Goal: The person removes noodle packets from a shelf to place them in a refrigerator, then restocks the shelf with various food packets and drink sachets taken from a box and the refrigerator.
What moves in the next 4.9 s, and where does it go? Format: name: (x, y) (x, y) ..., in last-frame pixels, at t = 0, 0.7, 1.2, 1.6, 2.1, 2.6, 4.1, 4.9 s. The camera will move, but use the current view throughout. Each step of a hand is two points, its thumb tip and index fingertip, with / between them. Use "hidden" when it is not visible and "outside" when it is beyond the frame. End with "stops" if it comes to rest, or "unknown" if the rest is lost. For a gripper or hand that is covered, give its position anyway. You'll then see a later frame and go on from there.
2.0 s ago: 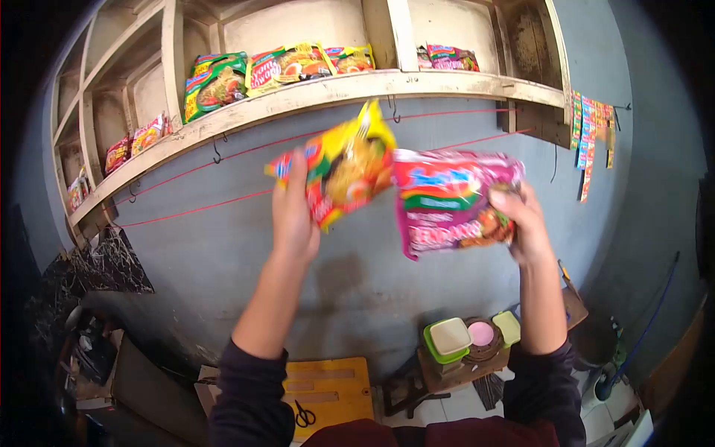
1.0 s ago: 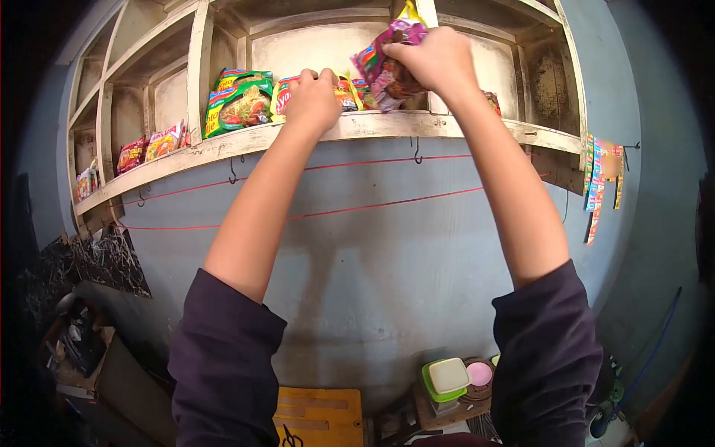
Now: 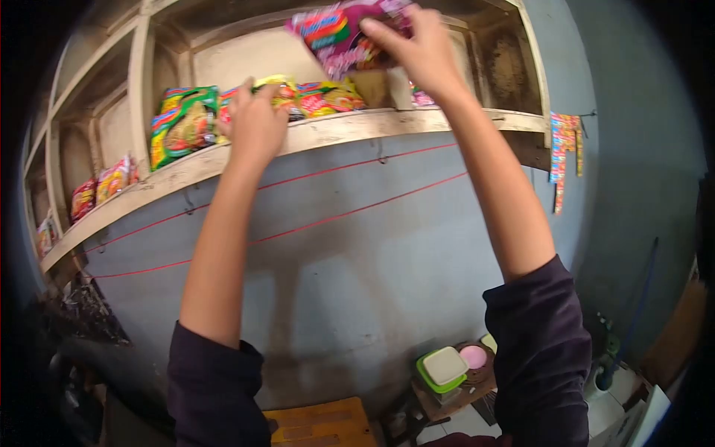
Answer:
purple noodle packet: (347, 37) (444, 89) hidden hidden hidden hidden hidden hidden
left hand: (285, 113)/(279, 87) (441, 95)/(432, 86) (492, 141)/(497, 126) outside unknown
right hand: (368, 29)/(384, 21) (446, 82)/(455, 82) (526, 107)/(521, 98) (365, 444)/(353, 441) outside unknown

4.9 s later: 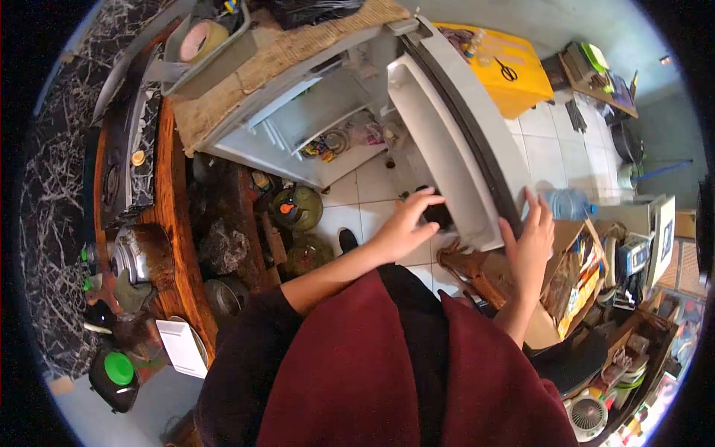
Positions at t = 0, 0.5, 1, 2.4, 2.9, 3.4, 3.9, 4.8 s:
grey refrigerator door: (460, 151) (488, 158) (488, 158) (488, 158) (488, 158) (488, 158) (488, 158) (281, 49)
green Soto Mie noodle packet: hidden hidden (303, 89) (282, 110) (325, 164) (297, 185) (281, 145) (179, 176)
blue and yellow Migelas sachets: (316, 146) (316, 146) (316, 146) (338, 164) (365, 177) (426, 135) (528, 164) (215, 147)
left hand: (433, 227)/(441, 197) (343, 190)/(340, 174) (302, 106)/(293, 100) (286, 106)/(275, 108) (314, 160)/(322, 158) (298, 164)/(314, 164) (263, 126)/(305, 118) (151, 158)/(183, 127)
right hand: (507, 220)/(532, 191) (463, 166)/(478, 150) (345, 168)/(342, 166) (347, 175)/(348, 174) (379, 189)/(380, 185) (471, 155)/(474, 152) (561, 159)/(547, 145) (288, 134)/(293, 132)

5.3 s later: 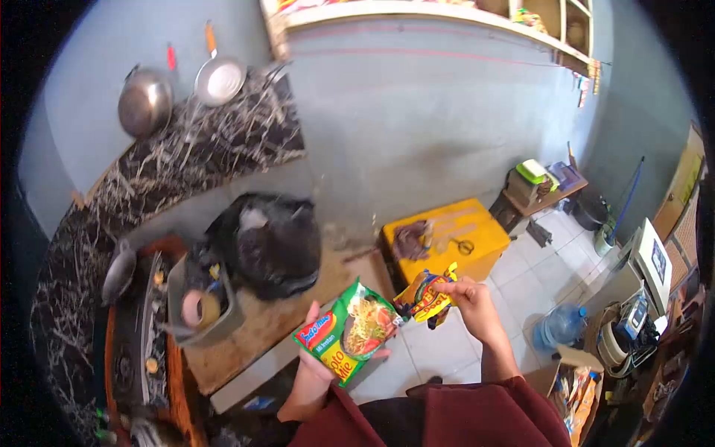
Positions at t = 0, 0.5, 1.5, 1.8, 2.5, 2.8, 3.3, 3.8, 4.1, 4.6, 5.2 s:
green Soto Mie noodle packet: (350, 332) (481, 201) (552, 27) outside outside outside stops
blue and yellow Migelas sachets: (429, 296) (513, 171) (573, 49) (551, 17) (540, 10) (549, 24) (545, 33) (582, 55) (590, 52) (580, 35) (559, 34)
left hand: (318, 301)/(370, 298) (472, 165)/(502, 175) (564, 41)/(554, 23) (542, 6)/outside (511, 1)/outside (552, 25)/(544, 5) (549, 34)/(538, 25) (587, 52)/(584, 52) (599, 58)/(594, 51) (586, 42)/(580, 35) (560, 39)/(557, 33)
right hand: (451, 294)/(438, 288) (519, 178)/(512, 178) (571, 43)/(571, 39) (555, 9)/(554, 8) (547, 6)/(546, 3) (557, 18)/(552, 13) (564, 21)/(563, 18) (587, 47)/(592, 45) (600, 50)/(598, 45) (582, 42)/(577, 35) (559, 43)/(556, 36)

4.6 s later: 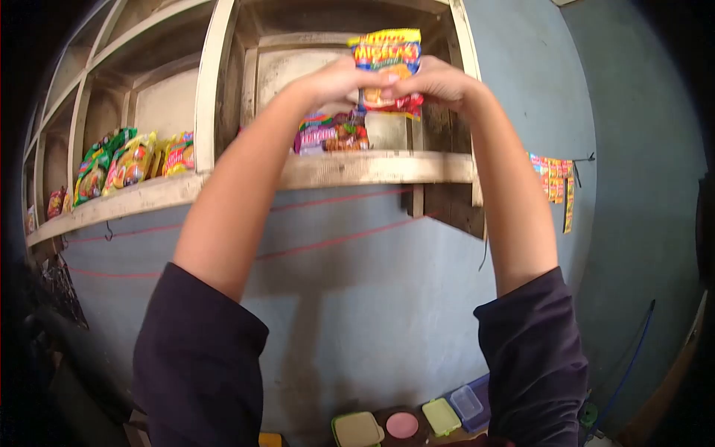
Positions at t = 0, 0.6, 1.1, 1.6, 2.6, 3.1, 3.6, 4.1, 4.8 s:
blue and yellow Migelas sachets: (388, 73) (372, 122) (380, 122) hidden hidden hidden hidden hidden hidden
left hand: (396, 81)/(390, 74) (342, 137)/(341, 121) (338, 96)/(332, 83) (236, 445)/(224, 432) unknown
right hand: (387, 96)/(384, 82) (383, 150)/(392, 132) (389, 126)/(388, 106) (291, 427)/(281, 402) unknown

